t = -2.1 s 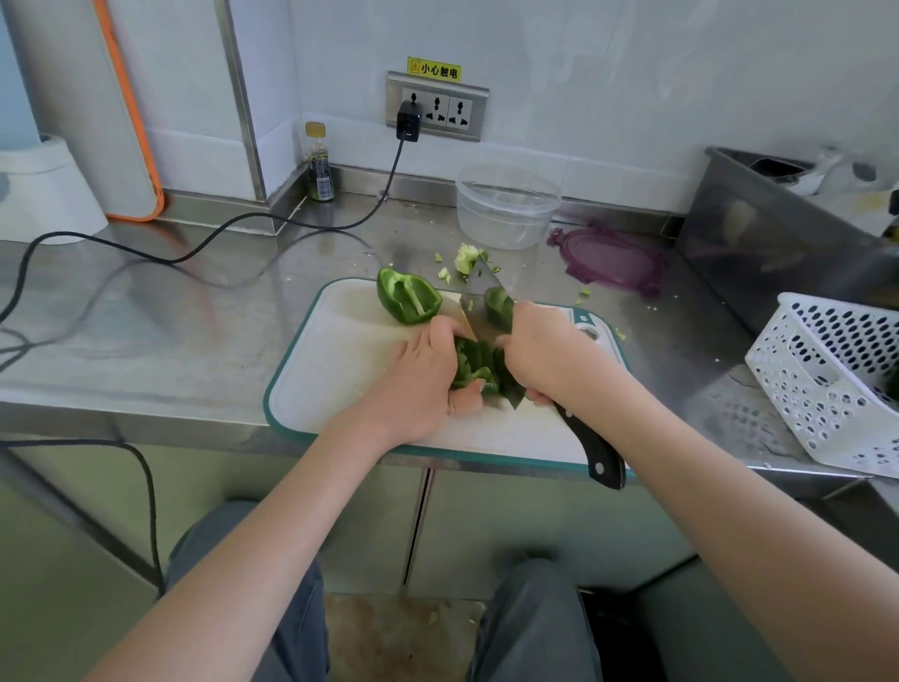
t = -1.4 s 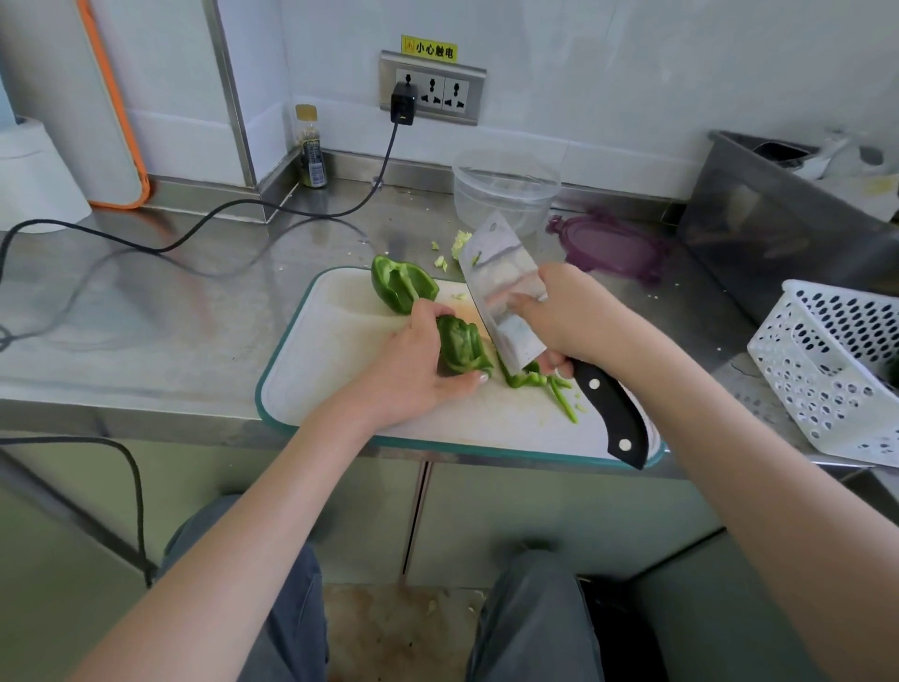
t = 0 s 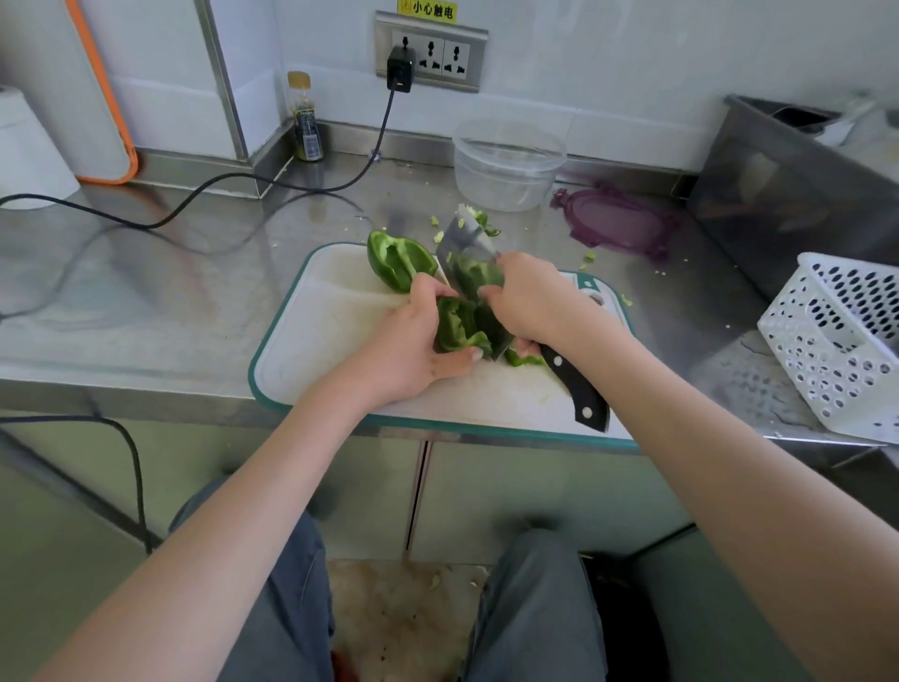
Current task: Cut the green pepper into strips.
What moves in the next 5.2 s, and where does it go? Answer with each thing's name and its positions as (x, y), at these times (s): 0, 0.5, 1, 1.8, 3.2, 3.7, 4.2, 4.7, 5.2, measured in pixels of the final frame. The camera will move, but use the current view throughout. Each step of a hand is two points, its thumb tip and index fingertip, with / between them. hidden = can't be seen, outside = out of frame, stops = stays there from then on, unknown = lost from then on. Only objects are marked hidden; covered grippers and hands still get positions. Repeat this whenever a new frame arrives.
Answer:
cleaver with black handle: (486, 293) (490, 313) (496, 301) (507, 306) (507, 310) (515, 306) (504, 315) (506, 310) (476, 304)
green pepper half: (458, 326) (462, 322) (460, 326) (468, 332) (460, 339) (464, 338) (466, 346) stops
left hand: (481, 350)/(453, 300) (468, 339)/(445, 287) (478, 348)/(452, 291) (480, 332)/(452, 301) (459, 304)/(446, 299) (467, 321)/(446, 306) (476, 338)/(441, 326) (473, 343)/(441, 326) (477, 346)/(439, 333)
right hand: (492, 291)/(490, 293) (499, 307)/(500, 313) (501, 301)/(500, 310) (507, 293)/(519, 302) (508, 297)/(521, 296) (512, 288)/(524, 299) (517, 312)/(515, 318) (519, 308)/(523, 301) (488, 305)/(491, 304)

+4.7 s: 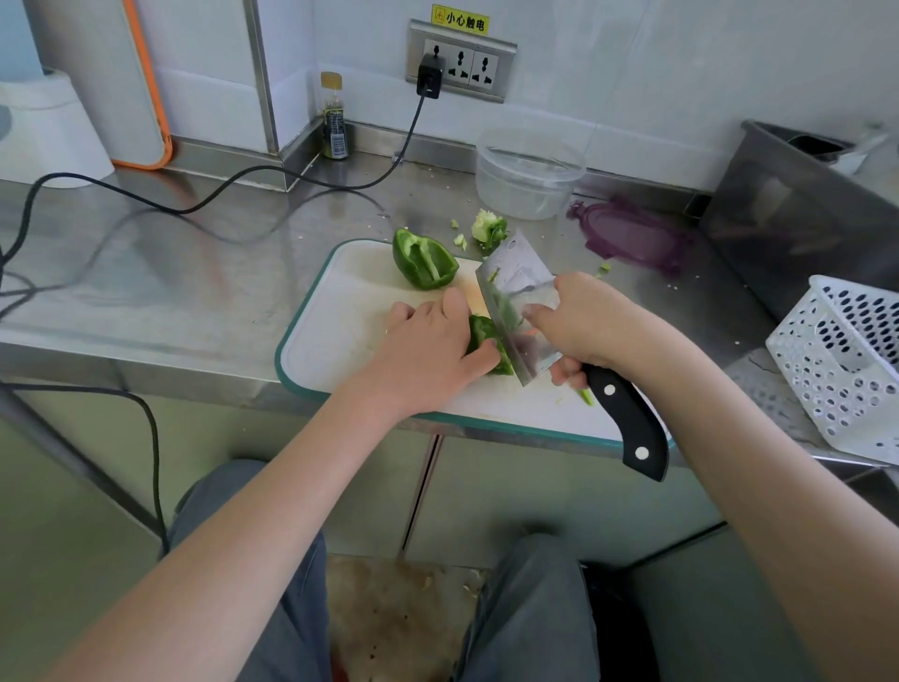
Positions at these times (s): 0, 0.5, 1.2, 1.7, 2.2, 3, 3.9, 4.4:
cleaver with black handle: (527, 312) (498, 304) (505, 302) (545, 327) (528, 314) (526, 315) (499, 306) (535, 307)
left hand: (494, 341)/(460, 324) (497, 344)/(459, 331) (483, 327)/(470, 300) (483, 324)/(465, 308) (482, 342)/(465, 321) (492, 350)/(464, 320) (493, 354)/(463, 323) (481, 346)/(471, 320)
right hand: (539, 311)/(544, 303) (509, 306)/(512, 305) (511, 306)/(515, 317) (558, 326)/(564, 325) (540, 317)/(548, 320) (537, 301)/(545, 312) (516, 307)/(519, 318) (540, 292)/(546, 288)

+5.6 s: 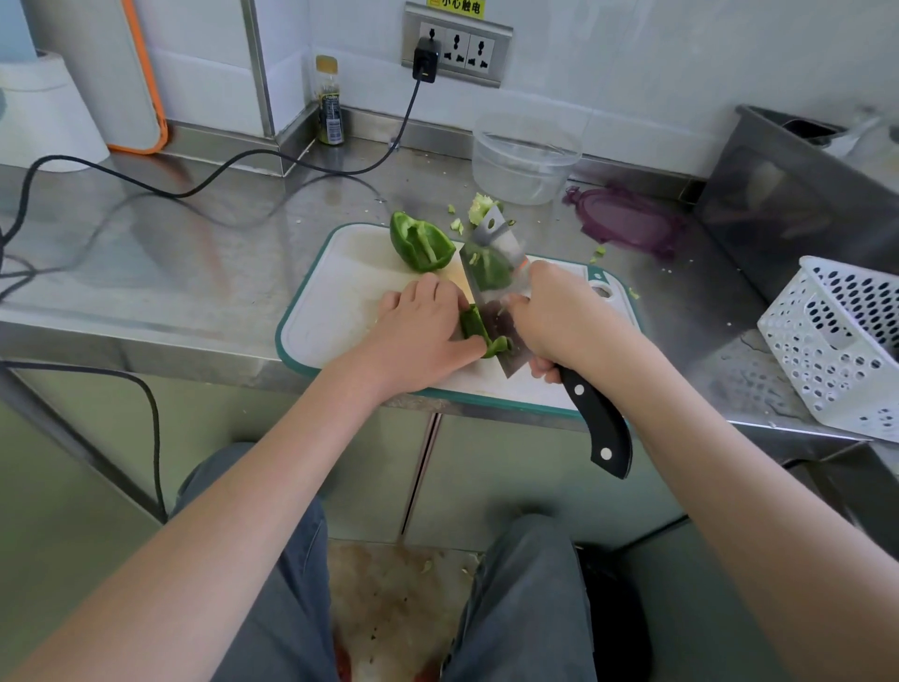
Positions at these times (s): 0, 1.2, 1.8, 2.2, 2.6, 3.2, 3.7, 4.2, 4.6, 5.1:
cleaver with black handle: (501, 298) (570, 265) (523, 287) (546, 292) (540, 296) (535, 301) (529, 299) (544, 279) (534, 288) (523, 305)
green pepper half: (478, 332) (470, 325) (474, 329) (479, 338) (501, 339) (503, 336) (502, 337) (505, 337) (504, 339) (506, 345)
left hand: (484, 332)/(465, 302) (504, 330)/(468, 307) (479, 337)/(466, 303) (477, 352)/(482, 315) (503, 340)/(496, 311) (492, 347)/(485, 351) (489, 346)/(479, 361) stops
right hand: (527, 302)/(523, 308) (565, 253)/(587, 237) (528, 272)/(533, 282) (549, 278)/(563, 264) (546, 286)/(557, 282) (545, 294)/(541, 280) (538, 289)/(547, 296) (551, 264)/(559, 258) (543, 281)/(553, 285) (532, 299)/(543, 321)

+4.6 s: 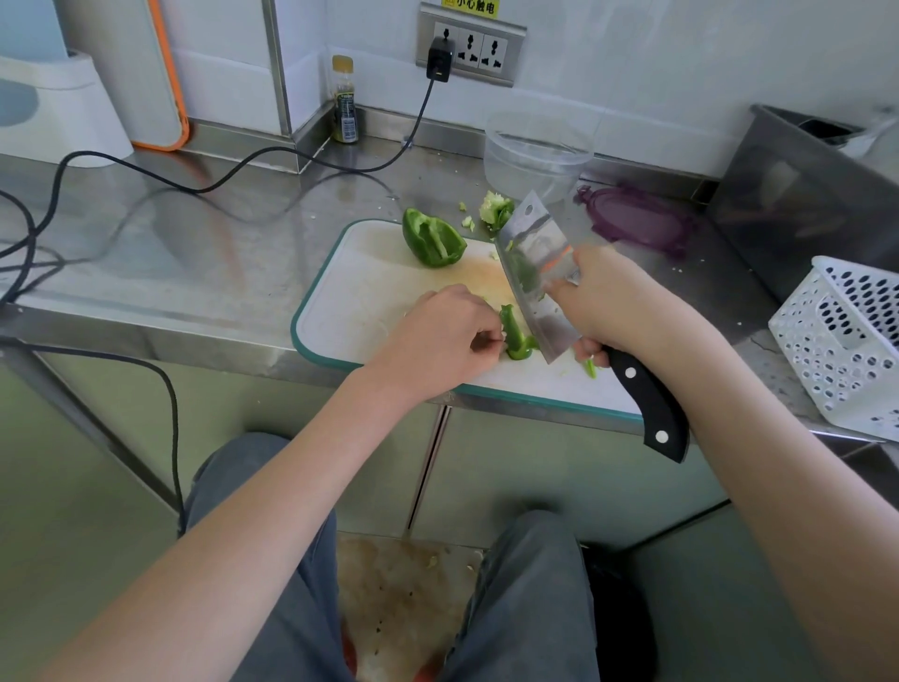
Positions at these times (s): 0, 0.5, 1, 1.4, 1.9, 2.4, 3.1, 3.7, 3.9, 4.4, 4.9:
cleaver with black handle: (544, 284) (532, 301) (518, 282) (527, 281) (526, 296) (519, 282) (579, 278) (581, 283) (576, 282) (537, 291) (535, 289)
green pepper half: (513, 333) (515, 340) (522, 346) (535, 352) (534, 348) (532, 347) (521, 337) (511, 334) (501, 336) (495, 331) (485, 322)
left hand: (496, 341)/(489, 353) (497, 342)/(488, 354) (497, 347)/(494, 353) (532, 367)/(519, 357) (522, 359)/(513, 355) (523, 355)/(514, 348) (526, 362)/(523, 355) (494, 345)/(514, 334) (465, 320)/(487, 307) (476, 326)/(471, 299) (461, 286)/(456, 292)
right hand: (552, 276)/(562, 281) (541, 295)/(552, 316) (532, 297)/(537, 296) (542, 287)/(552, 303) (544, 292)/(552, 311) (539, 290)/(541, 295) (585, 267)/(601, 251) (591, 269)/(598, 263) (590, 271)/(595, 252) (545, 281)/(552, 270) (542, 277)/(554, 249)

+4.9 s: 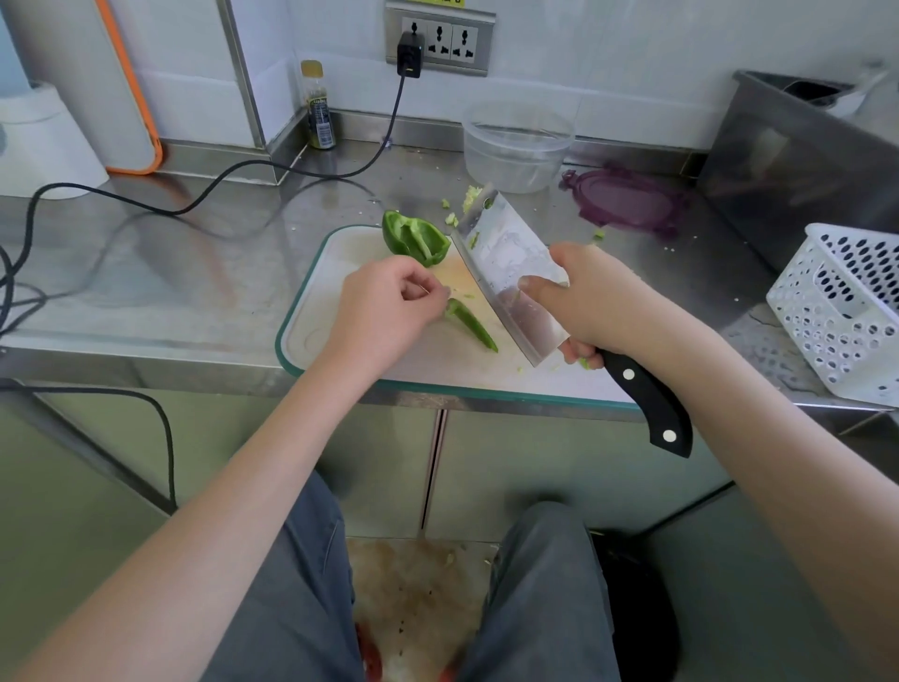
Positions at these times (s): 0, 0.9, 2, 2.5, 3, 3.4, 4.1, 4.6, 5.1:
cleaver with black handle: (520, 284) (662, 258) (573, 267) (496, 270) (486, 293) (503, 286) (480, 268) (471, 277) (461, 277)
green pepper half: (472, 322) (530, 312) hidden hidden hidden hidden hidden hidden hidden
green pepper half: (414, 238) (414, 238) (422, 238) (430, 286) (440, 329) (453, 335) (438, 300) (443, 300) (436, 297)
left hand: (445, 288)/(440, 294) (523, 276)/(509, 259) (447, 271)/(413, 208) (450, 321)/(424, 257) (452, 271)/(434, 264) (476, 392)/(448, 294) (461, 328)/(424, 248) (467, 330)/(429, 249) (466, 328)/(432, 252)
right hand: (525, 272)/(537, 241) (665, 247)/(676, 251) (587, 253)/(584, 246) (511, 251)/(517, 264) (506, 284)/(510, 294) (520, 274)/(521, 285) (501, 273)/(498, 272) (487, 291)/(486, 274) (478, 270)/(483, 278)

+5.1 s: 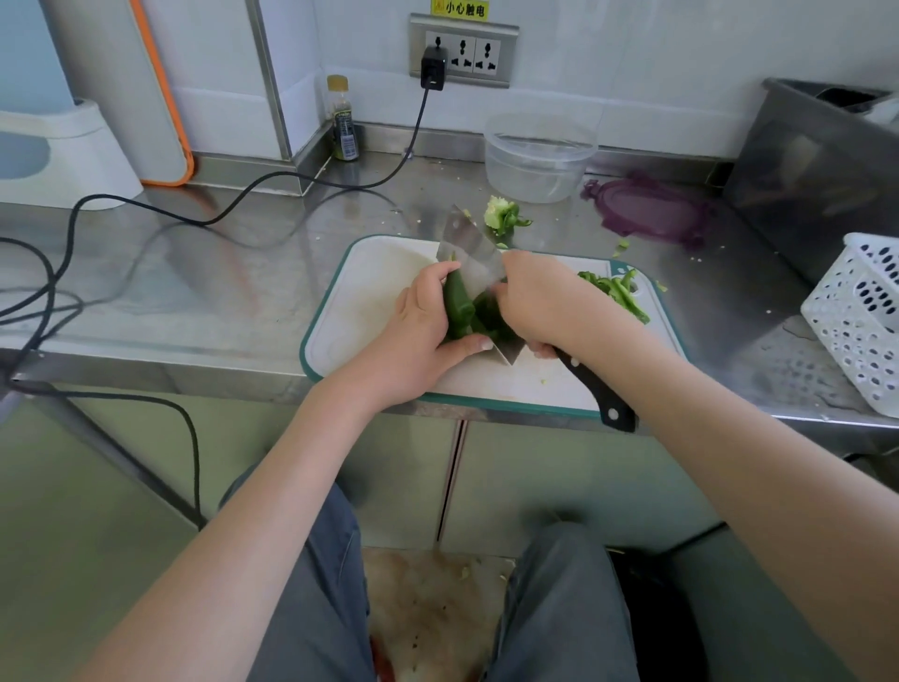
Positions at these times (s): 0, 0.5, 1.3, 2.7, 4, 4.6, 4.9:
cleaver with black handle: (485, 287) (483, 285) (495, 275) (467, 272) (501, 269) (478, 284) (471, 288)
green pepper half: (459, 307) (450, 305) (456, 303) (440, 290) (451, 303) stops
left hand: (489, 338)/(456, 262) (479, 340)/(450, 256) (475, 327)/(447, 253) (466, 316)/(434, 260) (457, 326)/(429, 263) stops
right hand: (501, 280)/(506, 288) (501, 290)/(506, 285) (524, 277)/(511, 292) (489, 274)/(490, 289) (502, 266)/(518, 268) (487, 282)/(497, 278) (483, 290)/(486, 286)

